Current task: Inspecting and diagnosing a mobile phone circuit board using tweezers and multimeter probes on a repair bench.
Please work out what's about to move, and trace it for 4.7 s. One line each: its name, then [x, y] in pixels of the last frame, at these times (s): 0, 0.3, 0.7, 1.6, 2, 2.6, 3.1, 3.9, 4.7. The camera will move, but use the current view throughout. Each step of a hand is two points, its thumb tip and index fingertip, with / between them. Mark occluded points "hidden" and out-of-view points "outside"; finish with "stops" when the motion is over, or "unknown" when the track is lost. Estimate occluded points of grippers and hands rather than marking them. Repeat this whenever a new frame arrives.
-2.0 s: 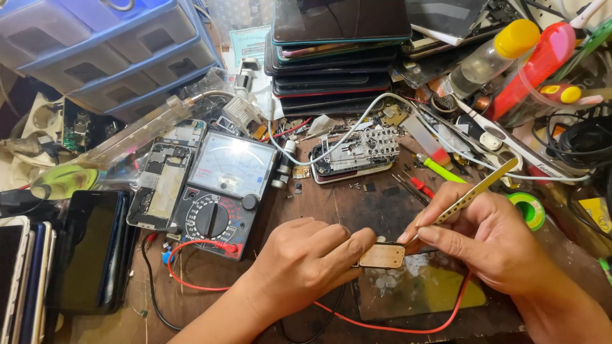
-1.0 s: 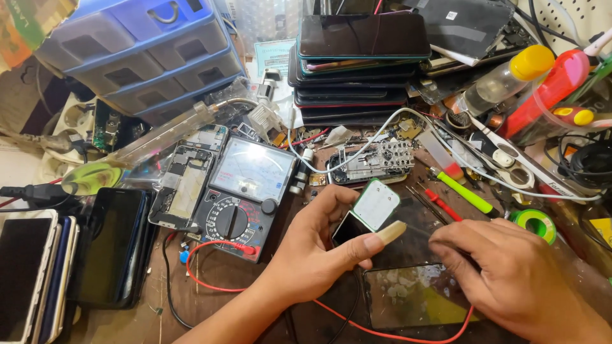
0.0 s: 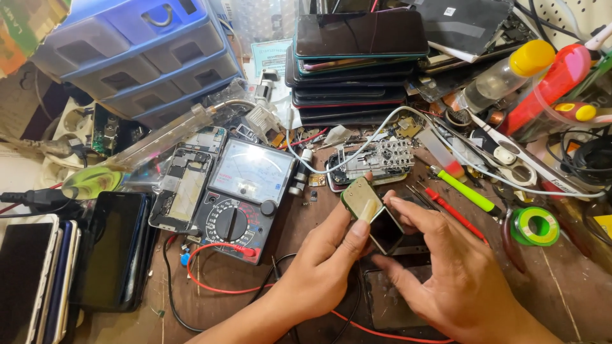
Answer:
green phone circuit board with screen: [373, 215] [381, 228] [382, 229] [387, 247] [387, 250] [386, 253] [385, 247] [374, 248] [365, 238]
perforated metal tweezers: [413, 249] [413, 249] [413, 249] [413, 249] [413, 249] [413, 249] [413, 249] [417, 250] [546, 151]
white keypad dome sheet: [361, 198] [367, 213] [373, 228] hidden hidden hidden hidden [374, 226] [370, 233]
left hand: [364, 223]/[374, 179] [378, 238]/[374, 189] [386, 246]/[385, 207] [386, 249]/[392, 213] [384, 248]/[395, 213] [380, 247]/[395, 214] [374, 248]/[393, 222] [374, 232]/[384, 188] [381, 254]/[362, 214]
right hand: [380, 258]/[393, 202] [404, 269]/[410, 204] [427, 264]/[424, 215] [404, 268]/[395, 256] [404, 274]/[392, 261] [391, 276]/[390, 265] [404, 271]/[401, 257] [433, 249]/[447, 250] [503, 155]/[480, 137]

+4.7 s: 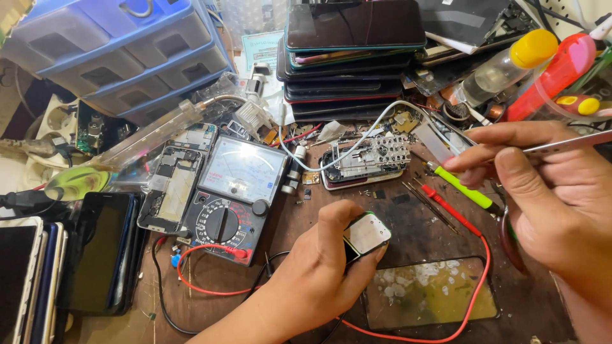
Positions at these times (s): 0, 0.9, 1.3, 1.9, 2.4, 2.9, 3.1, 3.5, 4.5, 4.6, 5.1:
green phone circuit board with screen: [361, 239] [397, 184] [389, 187] [389, 187] [390, 191] [393, 193] [393, 193] [391, 194] [394, 190] [392, 190] [375, 208]
perforated metal tweezers: [550, 148] [501, 131] [486, 148] [491, 148] [488, 149] [481, 145] [478, 147] [482, 148] [499, 144] [515, 144] [457, 156]
white keypad dome sheet: [367, 233] [404, 181] [395, 186] [396, 185] [397, 190] [399, 193] [399, 194] [397, 193] [401, 189] [399, 188] [385, 199]
left hand: [378, 255]/[358, 214] [403, 194]/[402, 162] [393, 199]/[393, 173] [387, 192]/[396, 179] [386, 194]/[398, 184] [389, 196]/[401, 185] [389, 198]/[401, 187] [386, 196]/[399, 187] [394, 200]/[400, 182] [401, 202]/[402, 178] [408, 230]/[382, 175]
right hand: [505, 153]/[481, 133] [442, 145]/[438, 136] [438, 159]/[437, 154] [440, 162]/[442, 156] [439, 164]/[432, 165] [438, 168]/[436, 165] [436, 169]/[434, 168] [435, 173]/[434, 168] [452, 161]/[451, 155] [469, 155]/[459, 154] [444, 183]/[442, 157]

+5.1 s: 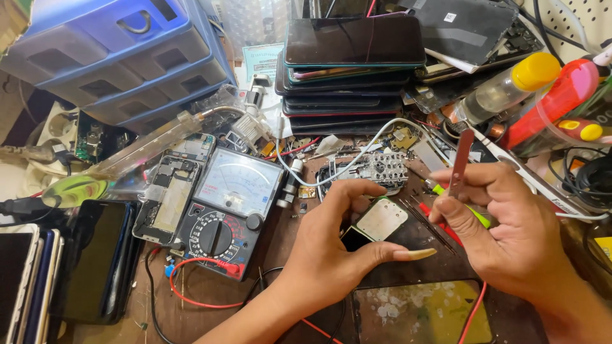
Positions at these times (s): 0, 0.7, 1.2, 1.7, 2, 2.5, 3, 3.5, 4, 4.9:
green phone circuit board with screen: [371, 227] [353, 212] [393, 222] [404, 243] [406, 247] [408, 249] [407, 250] [408, 249] [410, 248] [412, 252]
perforated metal tweezers: [457, 177] [407, 241] [422, 239] hidden hidden hidden hidden hidden hidden hidden
white keypad dome sheet: [382, 219] [356, 209] hidden hidden hidden hidden hidden hidden hidden hidden
left hand: [404, 252]/[379, 194] [385, 221]/[390, 189] [400, 243]/[407, 186] [401, 242]/[415, 218] [400, 245]/[416, 223] [403, 245]/[422, 222] [403, 244]/[420, 220] [397, 242]/[421, 220] [400, 242]/[421, 221] [400, 248]/[426, 224]
right hand: [443, 204]/[442, 176] [418, 244]/[411, 237] [425, 229]/[419, 222] [423, 253]/[417, 247] [418, 257]/[419, 248] [419, 254]/[420, 247] [415, 250]/[418, 249] [421, 249]/[422, 250] [426, 253]/[421, 242] [422, 258]/[423, 256]

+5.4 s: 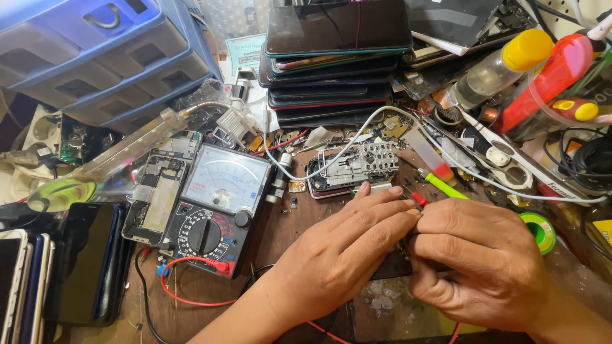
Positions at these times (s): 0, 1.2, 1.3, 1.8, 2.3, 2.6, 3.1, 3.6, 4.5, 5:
left hand: [389, 246]/[413, 217] [388, 257]/[404, 246] [388, 258]/[406, 247] [387, 257]/[408, 239] [389, 251]/[403, 230] [386, 246]/[399, 228] [389, 251]/[403, 227] [386, 246]/[398, 223] [394, 258]/[407, 233] [394, 259]/[410, 239]
right hand: [411, 251]/[417, 254] [409, 259]/[416, 267] [408, 266]/[416, 266] [413, 261]/[412, 263] [412, 267]/[406, 249] [406, 261]/[402, 252] [406, 269]/[398, 251] [403, 257]/[405, 252] [411, 273]/[416, 262] [409, 263]/[412, 260]

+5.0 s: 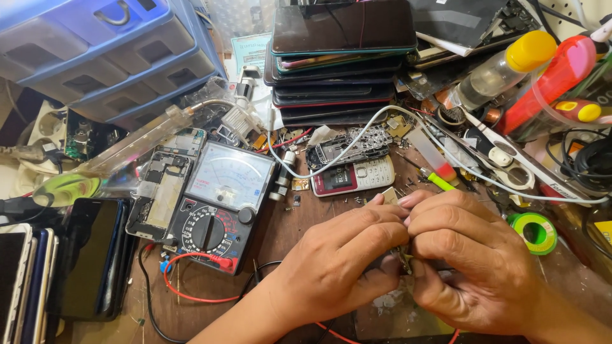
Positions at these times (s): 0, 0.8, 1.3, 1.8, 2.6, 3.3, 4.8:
green phone circuit board with screen: [404, 253] [403, 252] [407, 244] [404, 234] [358, 248] [375, 243] [368, 204]
white keypad dome sheet: hidden hidden hidden hidden [359, 268] [386, 260] [382, 228]
left hand: [396, 256]/[412, 236] [403, 271]/[411, 245] [405, 256]/[412, 214] [398, 242]/[398, 202] [376, 223]/[389, 198] [353, 207]/[367, 210] [362, 203]/[359, 142]
right hand: [411, 260]/[414, 257] [421, 248]/[421, 253] [437, 250]/[426, 253] [433, 244]/[424, 245] [426, 266]/[430, 216] [392, 256]/[382, 249] [393, 256]/[390, 238]

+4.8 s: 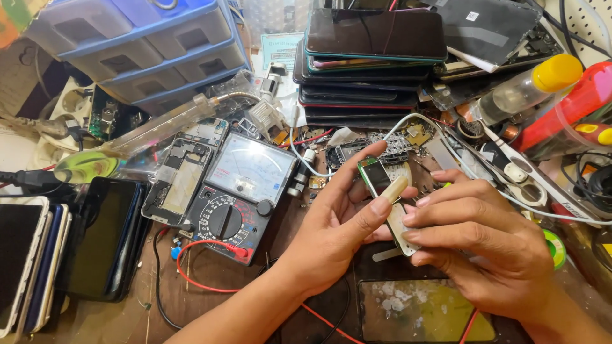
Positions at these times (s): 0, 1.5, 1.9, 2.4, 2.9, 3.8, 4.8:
green phone circuit board with screen: [390, 205] [406, 224] [405, 222] [406, 221] [405, 222] [385, 201] [372, 206]
white keypad dome sheet: [403, 230] [423, 233] [421, 229] [425, 227] [427, 225] [473, 188] hidden
left hand: [388, 203]/[383, 145] [403, 221]/[408, 167] [402, 219]/[408, 165] [403, 219]/[407, 164] [402, 219]/[410, 169] [375, 195]/[382, 148] [373, 196]/[352, 166]
right hand: [412, 258]/[411, 240] [451, 236]/[447, 235] [451, 233]/[436, 227] [458, 232]/[445, 224] [460, 227]/[449, 223] [504, 186]/[513, 184] [391, 196]/[393, 185]

